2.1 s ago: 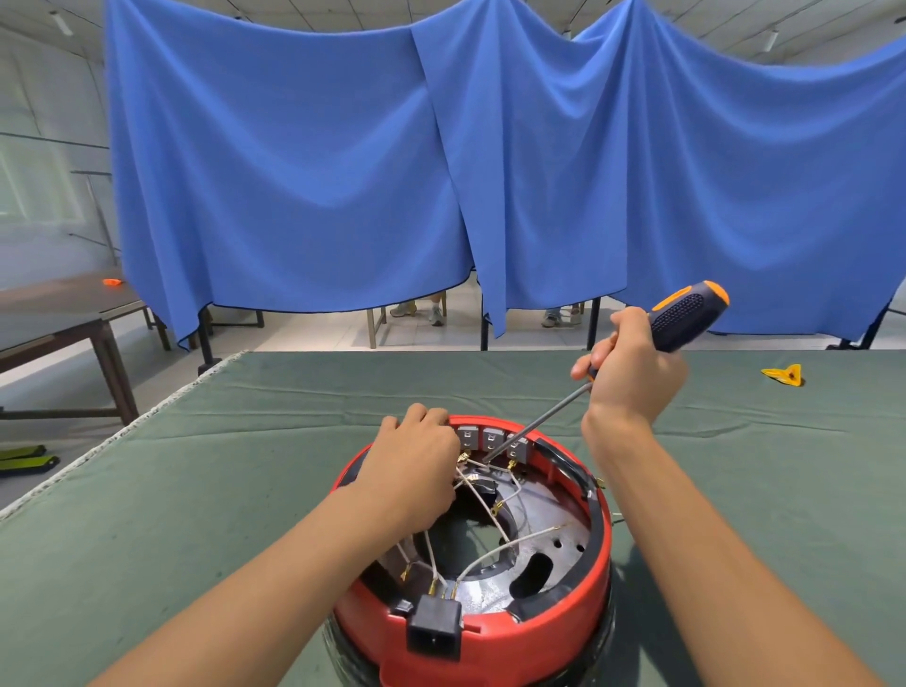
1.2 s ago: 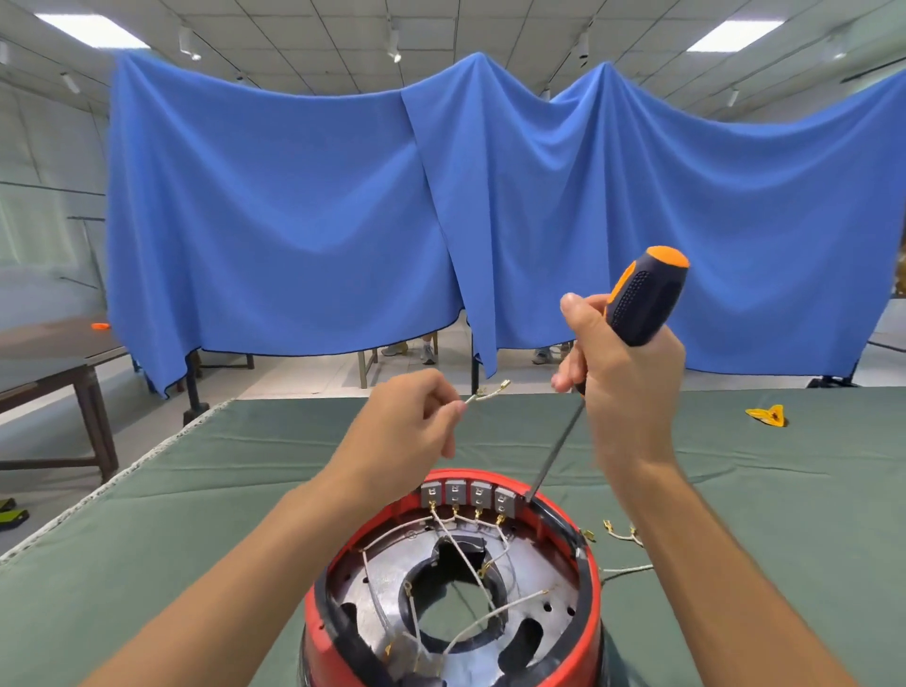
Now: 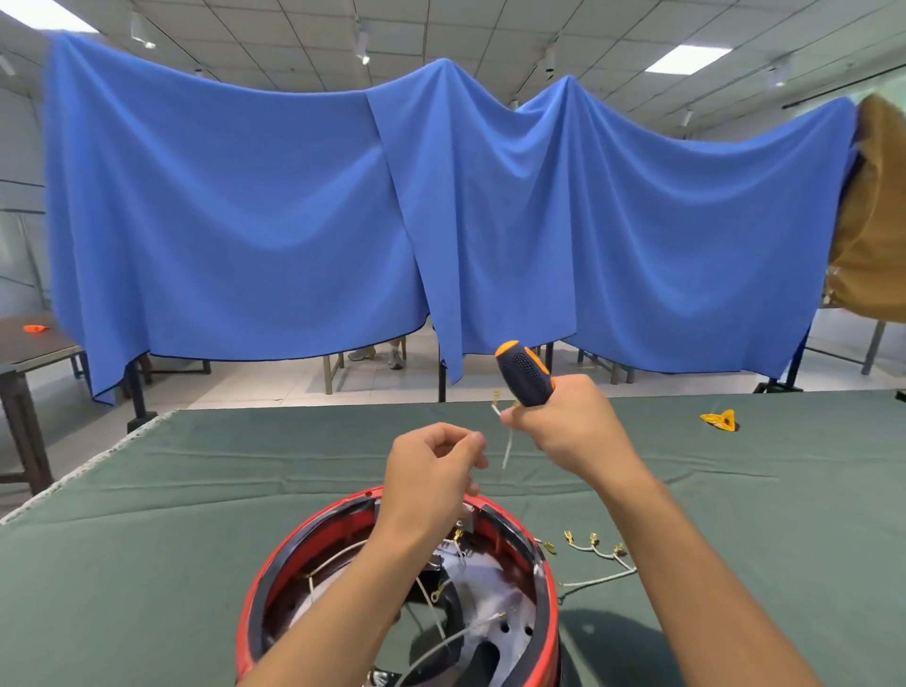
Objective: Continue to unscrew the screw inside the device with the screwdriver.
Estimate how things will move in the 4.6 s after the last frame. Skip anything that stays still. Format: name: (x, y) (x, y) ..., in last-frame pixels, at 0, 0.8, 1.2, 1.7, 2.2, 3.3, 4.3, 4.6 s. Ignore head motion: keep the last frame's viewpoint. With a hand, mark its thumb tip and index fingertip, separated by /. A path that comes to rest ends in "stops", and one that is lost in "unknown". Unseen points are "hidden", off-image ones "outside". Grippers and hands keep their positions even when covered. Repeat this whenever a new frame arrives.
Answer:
black and orange screwdriver: (532, 397) (553, 392) (537, 382) (553, 409) (549, 424) (495, 363) (537, 432) (530, 395)
round red and black cooker base: (401, 612) (411, 600) (412, 599) (415, 596) (414, 601) (418, 608) stops
short white wire with brass terminals: (505, 428) (566, 548) stops
left hand: (476, 437)/(485, 450) (389, 508)/(385, 452) (391, 506)/(392, 462) (405, 487)/(408, 456) (387, 494)/(413, 450) stops
right hand: (501, 411)/(536, 423) (545, 339)/(567, 392) (534, 345)/(535, 374) (557, 375)/(538, 400) (557, 389)/(540, 410) (498, 318)/(500, 334) (546, 397)/(539, 418) (542, 358)/(538, 371)

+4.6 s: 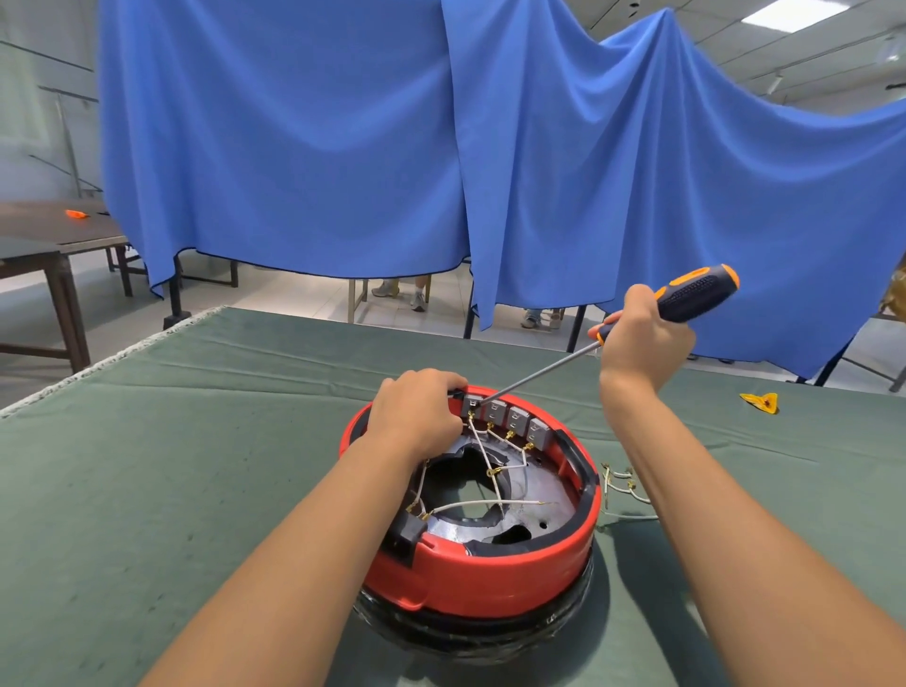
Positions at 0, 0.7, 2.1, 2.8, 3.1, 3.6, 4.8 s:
black and orange screwdriver: (606, 334) (617, 361) (637, 359) (625, 355) (610, 348) (614, 349) (584, 315)
long white wire with brass terminals: (488, 465) (488, 465) (488, 465) (488, 465) (488, 465) (497, 472) (477, 486)
left hand: (447, 412)/(470, 374) (445, 411)/(469, 375) (459, 415)/(464, 426) (464, 411)/(464, 417) (467, 412)/(468, 419) (483, 412)/(466, 422) (469, 413)/(461, 416)
right hand: (627, 298)/(618, 311) (639, 326)/(624, 346) (661, 318)/(647, 344) (646, 313)/(638, 338) (630, 312)/(622, 329) (641, 317)/(636, 330) (603, 275)/(601, 291)

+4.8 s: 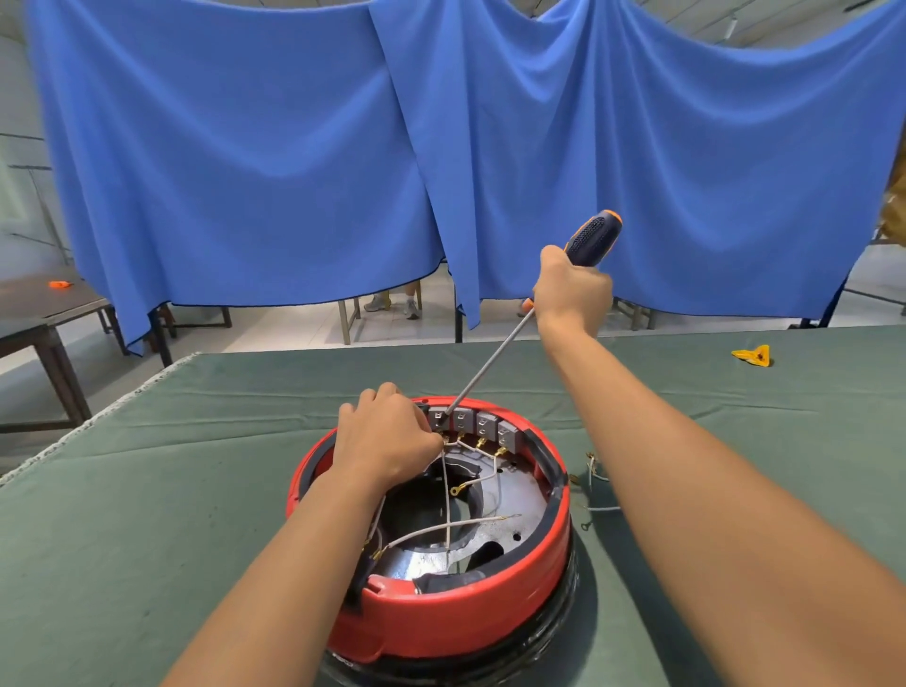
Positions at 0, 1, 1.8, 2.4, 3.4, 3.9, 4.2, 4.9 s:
black and orange screwdriver: (535, 305) (604, 334) (472, 384) (567, 376) (579, 336) (566, 327) (544, 355) (527, 348)
round red and black cooker base: (432, 538) (431, 540) (437, 541) (431, 537) (410, 525) (406, 521) (407, 519) (417, 532)
long white wire with brass terminals: (447, 503) (406, 506) (421, 371) (537, 378) (553, 464) stops
left hand: (436, 425)/(431, 429) (444, 415)/(432, 443) (408, 356)/(427, 372) (449, 422)/(459, 408) (403, 435)/(387, 382) (379, 420)/(373, 401) (380, 422)/(394, 373) (397, 434)/(421, 417)
right hand: (548, 259)/(547, 277) (624, 284)/(603, 315) (439, 391)/(432, 383) (562, 375)/(557, 377) (550, 287)/(565, 336) (567, 279)/(549, 315) (544, 314)/(526, 346) (523, 314)/(515, 343)

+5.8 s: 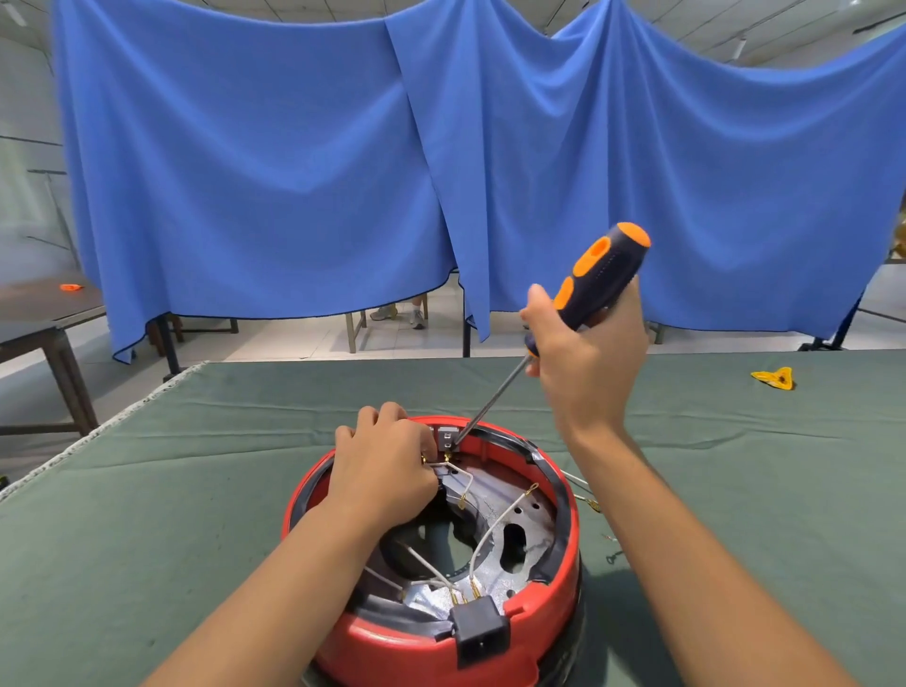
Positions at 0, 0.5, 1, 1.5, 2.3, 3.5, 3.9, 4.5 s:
black and orange screwdriver: (542, 340) (498, 370) (514, 404) (518, 322) (557, 360) (519, 346) (545, 363) (558, 368)
left hand: (425, 451)/(439, 440) (422, 453)/(438, 443) (422, 452)/(436, 441) (427, 468)/(438, 448) (424, 464)/(437, 444) (415, 457)/(429, 443) (387, 436)/(400, 404) (400, 458)/(406, 410)
right hand: (534, 283)/(566, 286) (474, 308)/(490, 352) (503, 355)/(496, 384) (516, 270)/(514, 298) (562, 315)/(546, 346) (519, 295)/(518, 310) (547, 313)/(542, 336) (569, 317)/(553, 338)

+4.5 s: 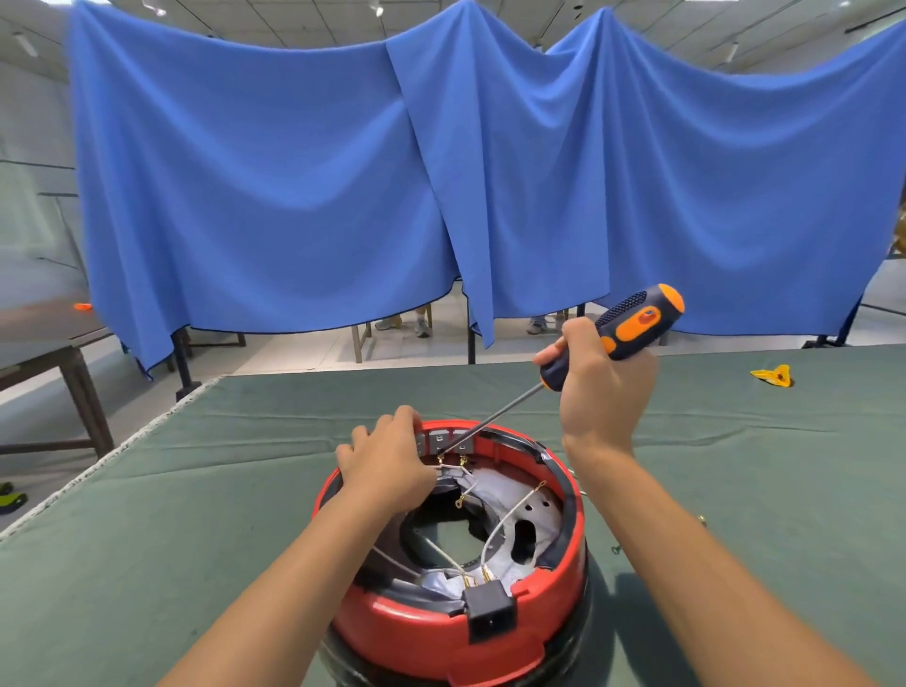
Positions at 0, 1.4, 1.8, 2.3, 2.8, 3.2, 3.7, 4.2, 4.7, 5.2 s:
black and orange screwdriver: (559, 371) (545, 383) (527, 328) (531, 335) (565, 364) (553, 345) (550, 372) (552, 386) (580, 391) (577, 389)
round red and black cooker base: (450, 555) (464, 554) (467, 553) (467, 548) (467, 549) (469, 547) (470, 549) (459, 554) (448, 567) (451, 576)
left hand: (413, 461)/(418, 416) (412, 444)/(412, 424) (409, 448)/(414, 428) (402, 447)/(413, 426) (403, 443)/(403, 426) (402, 445)/(403, 424) (399, 444)/(401, 421) (404, 442)/(419, 415) (421, 446)/(449, 418) (440, 432)/(448, 416)
right hand: (567, 324)/(553, 344) (549, 338)/(543, 357) (531, 281)/(537, 302) (536, 287)/(539, 308) (577, 326)/(569, 349) (566, 301)/(560, 320) (564, 332)/(556, 347) (560, 345)/(550, 370) (584, 340)/(575, 365) (586, 335)/(568, 367)

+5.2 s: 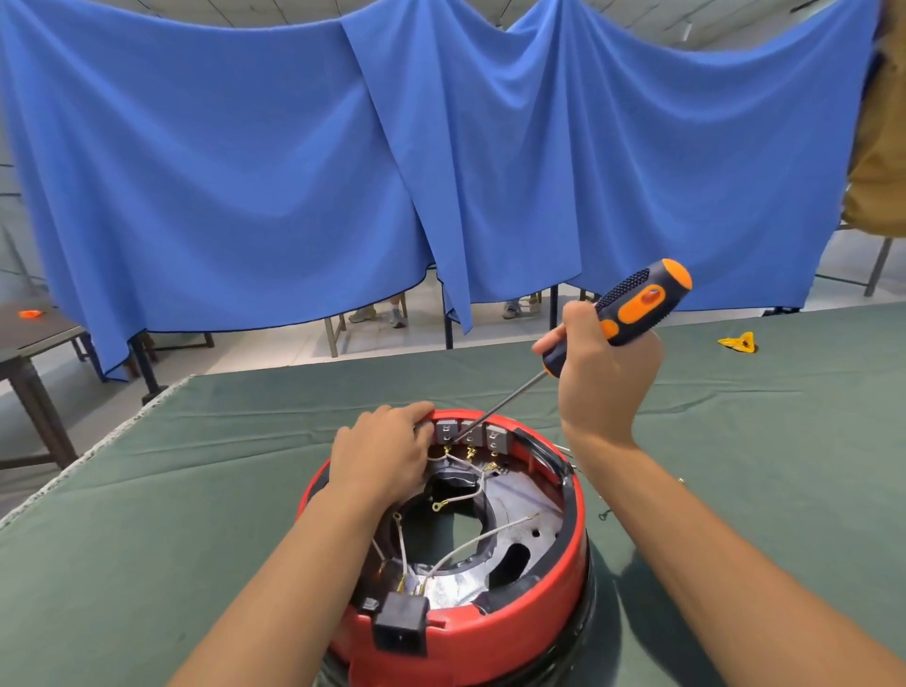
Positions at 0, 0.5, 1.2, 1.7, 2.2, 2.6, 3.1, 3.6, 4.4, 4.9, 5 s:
black and orange screwdriver: (561, 360) (556, 348) (534, 318) (542, 349) (534, 319) (552, 331) (526, 359) (517, 320) (531, 342) (552, 344) (551, 346)
round red and black cooker base: (444, 555) (447, 545) (455, 550) (456, 547) (450, 554) (447, 552) (452, 554) (467, 555) (466, 553) (451, 545) (445, 543)
left hand: (425, 415)/(432, 400) (425, 413)/(433, 401) (424, 415)/(433, 401) (425, 413)/(435, 402) (395, 411)/(405, 410) (395, 409)/(406, 405) (397, 413)/(407, 405) (396, 421)/(407, 413) (391, 424)/(393, 417) (392, 420)/(409, 413) (394, 415)/(411, 408)
right hand: (567, 306)/(552, 339) (558, 302)/(552, 329) (542, 267)/(538, 288) (545, 295)/(539, 329) (542, 267)/(539, 288) (559, 278)/(561, 305) (522, 289)/(517, 331) (518, 258)/(533, 284) (533, 277)/(531, 318) (567, 278)/(558, 316) (570, 281)/(558, 318)

